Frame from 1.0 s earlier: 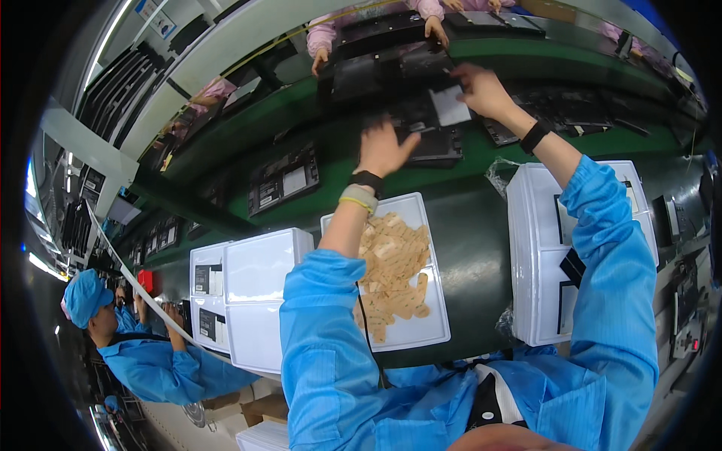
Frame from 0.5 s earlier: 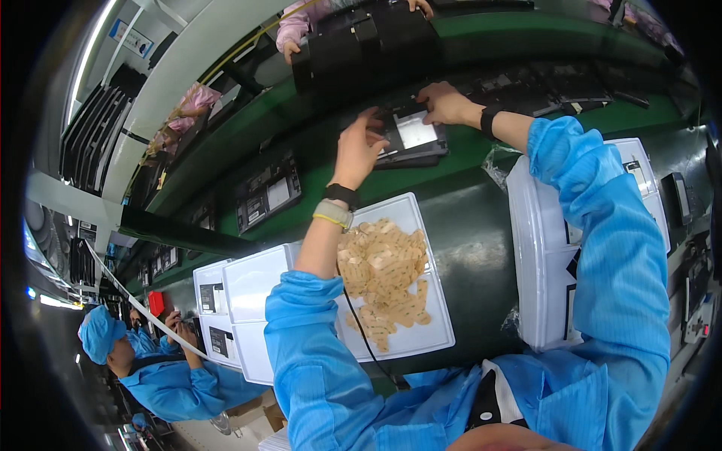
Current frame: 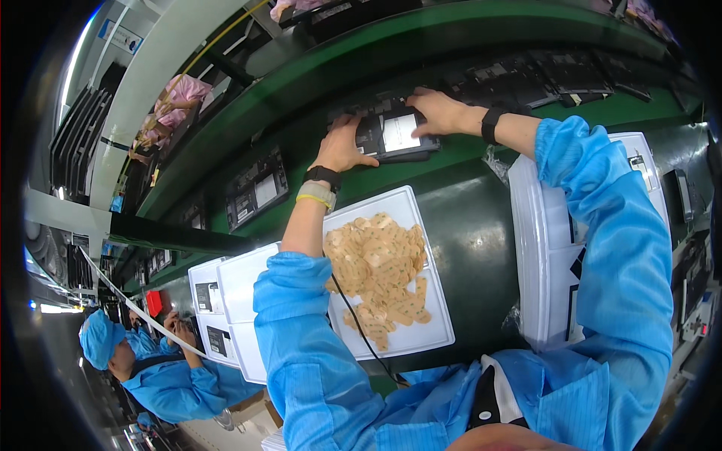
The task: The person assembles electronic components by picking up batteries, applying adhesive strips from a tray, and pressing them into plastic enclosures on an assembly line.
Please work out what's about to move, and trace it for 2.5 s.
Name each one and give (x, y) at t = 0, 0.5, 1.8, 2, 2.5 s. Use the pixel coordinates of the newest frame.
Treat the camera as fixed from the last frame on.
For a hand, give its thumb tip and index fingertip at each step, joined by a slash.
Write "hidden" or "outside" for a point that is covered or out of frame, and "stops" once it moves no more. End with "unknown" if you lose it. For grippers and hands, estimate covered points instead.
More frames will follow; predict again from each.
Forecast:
black battery with white label: (398, 133) (392, 139) (374, 153) (374, 153) hidden
black plastic enclosure: (387, 132) (377, 135) (358, 153) (358, 153) hidden
empty white plastic tray: (257, 312) (257, 312) (230, 321) outside outside
left hand: (375, 161)/(362, 111) (373, 168)/(356, 124) (172, 308)/(173, 309) (154, 422)/(166, 417) outside
right hand: (419, 135)/(408, 99) (427, 156)/(404, 105) (375, 220)/(363, 211) (376, 227)/(357, 221) (364, 243)/(350, 231)

